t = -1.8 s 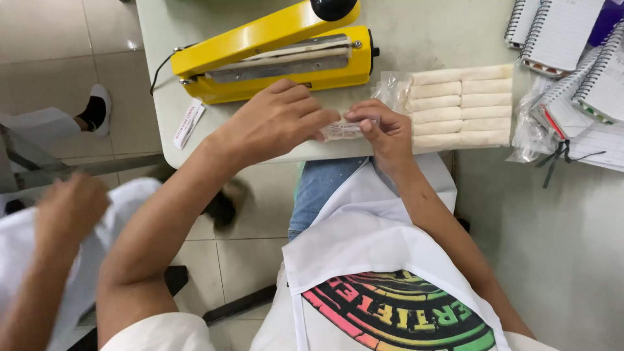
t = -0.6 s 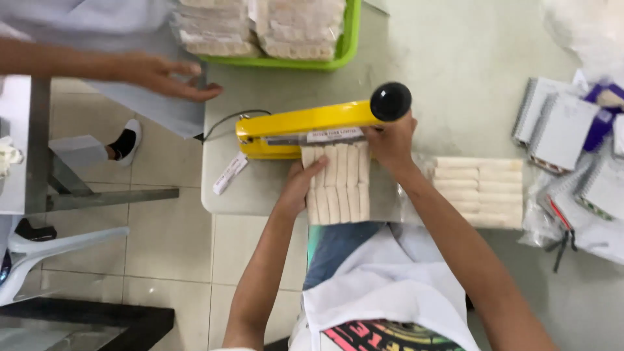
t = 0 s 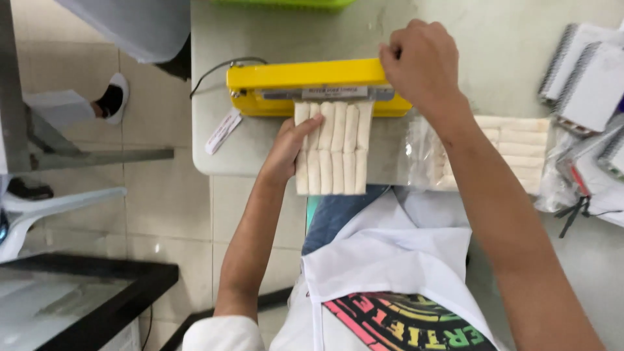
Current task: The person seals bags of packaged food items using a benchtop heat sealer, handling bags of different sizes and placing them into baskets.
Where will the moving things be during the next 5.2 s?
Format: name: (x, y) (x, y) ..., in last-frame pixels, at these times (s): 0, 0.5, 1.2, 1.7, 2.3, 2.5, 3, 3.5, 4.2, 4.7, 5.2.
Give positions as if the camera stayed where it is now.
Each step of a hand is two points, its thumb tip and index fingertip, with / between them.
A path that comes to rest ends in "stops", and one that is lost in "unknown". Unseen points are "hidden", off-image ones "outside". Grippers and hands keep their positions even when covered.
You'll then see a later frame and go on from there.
clear bag of spring rolls: (332, 143) (334, 140) (334, 137) (574, 29) (494, 9) stops
clear bag of spring rolls: (492, 154) (492, 154) (492, 154) (492, 154) (492, 154) (496, 154) (388, 166) (373, 170) (333, 125) (326, 126) (327, 127)
yellow heat sealer arm with black knob: (322, 74) (321, 74) (327, 62) (322, 64) (322, 64) (322, 64) (322, 64) (322, 64) (322, 64) (320, 72) (319, 71)
left hand: (321, 117)/(327, 113) (322, 116)/(327, 113) (326, 124)/(329, 118) (556, 45)/(555, 18) (461, 121)/(476, 100) (414, 138)/(425, 123) (370, 177)/(370, 136) (354, 175)/(363, 146) (322, 125)/(320, 113) (315, 124)/(316, 109) (315, 127)/(315, 113)
right hand: (384, 43)/(397, 62) (397, 46)/(404, 62) (416, 52)/(417, 32) (428, 176)/(433, 164) (428, 185)/(430, 168) (443, 181)/(434, 169) (440, 137)/(428, 133) (418, 158)/(407, 155) (385, 21)/(378, 34) (389, 32)/(412, 49) (395, 30)/(414, 47)

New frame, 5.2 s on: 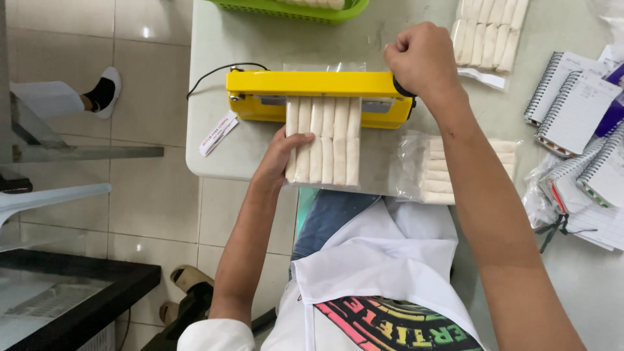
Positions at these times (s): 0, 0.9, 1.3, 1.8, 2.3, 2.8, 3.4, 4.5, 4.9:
clear bag of spring rolls: (324, 137) (322, 140) (321, 141) (331, 145) (368, 169) (365, 164) (363, 174) (379, 176) (397, 175)
white printed paper label: hidden hidden hidden hidden (231, 126) (231, 121) hidden (393, 168) (400, 168)
left hand: (312, 137)/(313, 122) (313, 139)/(313, 125) (316, 140)/(314, 126) (322, 159)/(322, 133) (239, 136)/(225, 117) (224, 130)/(222, 127) (346, 165)/(344, 159) (379, 147)/(374, 163) (401, 171)/(395, 161)
right hand: (394, 48)/(412, 66) (396, 58)/(408, 76) (399, 61)/(404, 78) (401, 109)/(403, 111) (393, 169)/(394, 162) (392, 166)/(392, 159) (395, 168)/(389, 163) (385, 173)/(386, 164) (388, 169)/(390, 163)

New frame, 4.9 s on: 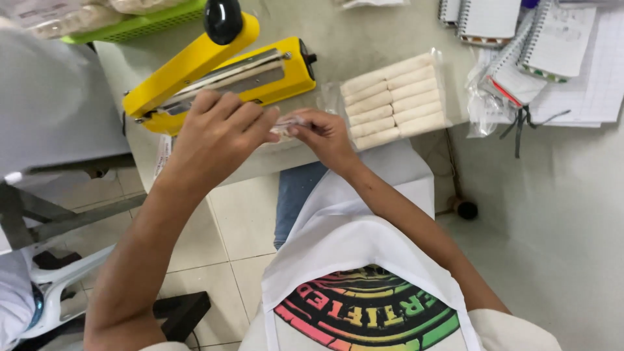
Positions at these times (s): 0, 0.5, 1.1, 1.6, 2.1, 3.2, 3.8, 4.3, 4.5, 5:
clear bag of spring rolls: (285, 131) (283, 131) (274, 133) (270, 134) (264, 137) (246, 126) (241, 134) (244, 137) (241, 139) (242, 146)
white printed paper label: (287, 123) (286, 120) (275, 122) (269, 123) (264, 123) (238, 114) (237, 122) (241, 127) (240, 130) (238, 140)
left hand: (278, 126)/(267, 118) (269, 124)/(268, 125) (249, 124)/(255, 127) (248, 125)/(243, 125) (241, 121)/(241, 126) (256, 138)/(247, 131) (263, 146)/(255, 131) (267, 149)/(258, 131) (265, 149)/(254, 126) (272, 158)/(258, 130)
right hand: (283, 128)/(283, 122) (285, 122)/(283, 120) (296, 107)/(284, 114) (295, 110)/(288, 114) (284, 122)/(285, 113) (261, 103)/(261, 93) (223, 128)/(221, 115) (228, 129)/(228, 123) (230, 127)/(228, 127) (228, 139)/(226, 138)

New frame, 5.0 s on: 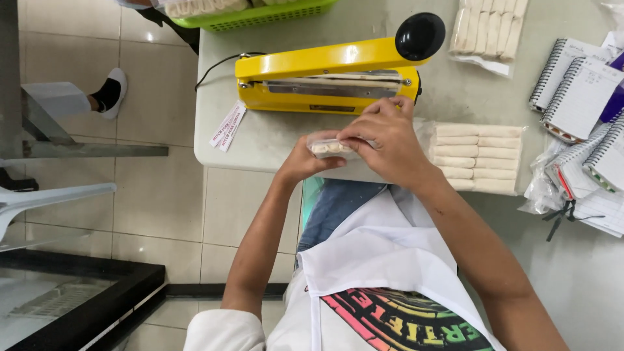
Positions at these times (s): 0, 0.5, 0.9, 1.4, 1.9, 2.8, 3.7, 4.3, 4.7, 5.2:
clear bag of spring rolls: (337, 148) (340, 150) (340, 152) (349, 152) (356, 158) (339, 138) (338, 136) (338, 136) (338, 138) (336, 141)
yellow heat sealer arm with black knob: (333, 57) (333, 57) (333, 57) (333, 57) (333, 57) (333, 57) (326, 69) (327, 68) (321, 69) (320, 69)
white printed paper label: (336, 141) (340, 143) (345, 144) (352, 146) (356, 116) (335, 82) (333, 87) stops
left hand: (350, 168)/(347, 137) (350, 164)/(351, 140) (349, 166)/(350, 144) (351, 167)/(352, 145) (351, 155)/(348, 151) (322, 120)/(330, 119) (322, 121)/(331, 117) (323, 122)/(330, 118) (323, 124)/(329, 120) (328, 117)/(324, 121)
right hand: (340, 139)/(342, 138) (346, 140)/(346, 137) (343, 144)/(346, 146) (353, 154)/(356, 131) (366, 107)/(368, 103) outside/(387, 7) (385, 49)/(407, 65) (390, 49)/(405, 57) (390, 50)/(401, 65) (385, 57)/(403, 70)

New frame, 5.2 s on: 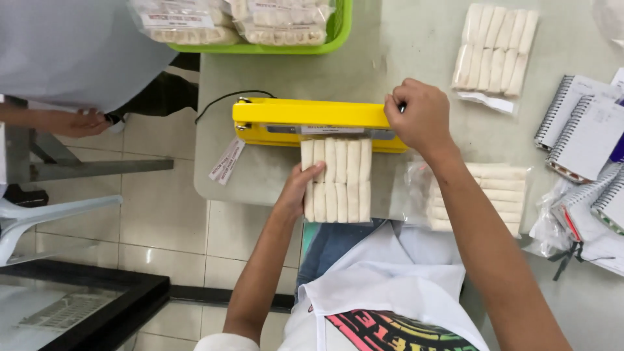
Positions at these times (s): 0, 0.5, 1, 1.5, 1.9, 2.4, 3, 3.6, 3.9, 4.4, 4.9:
clear bag of spring rolls: (336, 177) (334, 173) (376, 217) (451, 120) (507, 46) (498, 54) stops
clear bag of spring rolls: (473, 198) (473, 198) (473, 198) (473, 198) (473, 198) (473, 198) (466, 202) (429, 228) (399, 222) (398, 228) (389, 223)
white printed paper label: (332, 130) (333, 130) (384, 186) hidden hidden hidden hidden hidden hidden hidden hidden
left hand: (328, 158)/(324, 157) (329, 169)/(328, 161) (365, 226)/(366, 207) (373, 202)/(375, 188) (370, 190)/(370, 180) (366, 187)/(368, 183) (398, 229)/(399, 237) (408, 234)/(402, 211) (354, 215)/(359, 210) (372, 229)/(358, 226) (379, 225)/(381, 201)
right hand: (386, 101)/(404, 115) (398, 88)/(404, 90) (417, 200)/(414, 199) unknown

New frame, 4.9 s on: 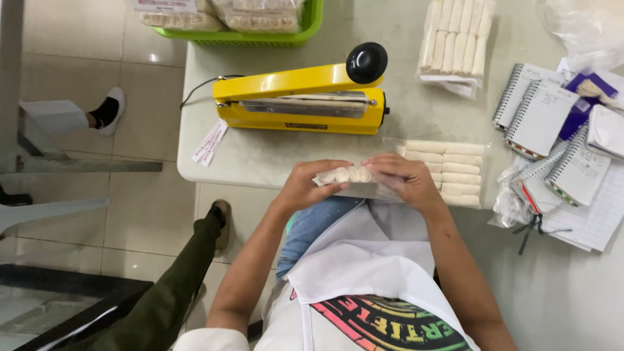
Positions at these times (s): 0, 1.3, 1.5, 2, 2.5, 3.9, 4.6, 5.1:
clear bag of spring rolls: (353, 178) (324, 146) (307, 135) (303, 142) (304, 142) (315, 176) (322, 179) (322, 174)
white printed paper label: (210, 143) (210, 143) (210, 143) (210, 143) (210, 143) (210, 143) (223, 139) (215, 145)
left hand: (347, 187)/(349, 164) (318, 150)/(310, 126) (301, 144)/(295, 124) (294, 141)/(292, 125) (295, 142)/(292, 124) (302, 187)/(300, 154) (221, 152)/(214, 147) (222, 160)/(206, 159)
right hand: (371, 182)/(368, 168) (350, 95)/(358, 88) (344, 81)/(343, 74) (352, 77)/(369, 90) (363, 80)/(370, 94) (350, 166)/(350, 163) (353, 173)/(351, 173) (356, 170)/(354, 169)

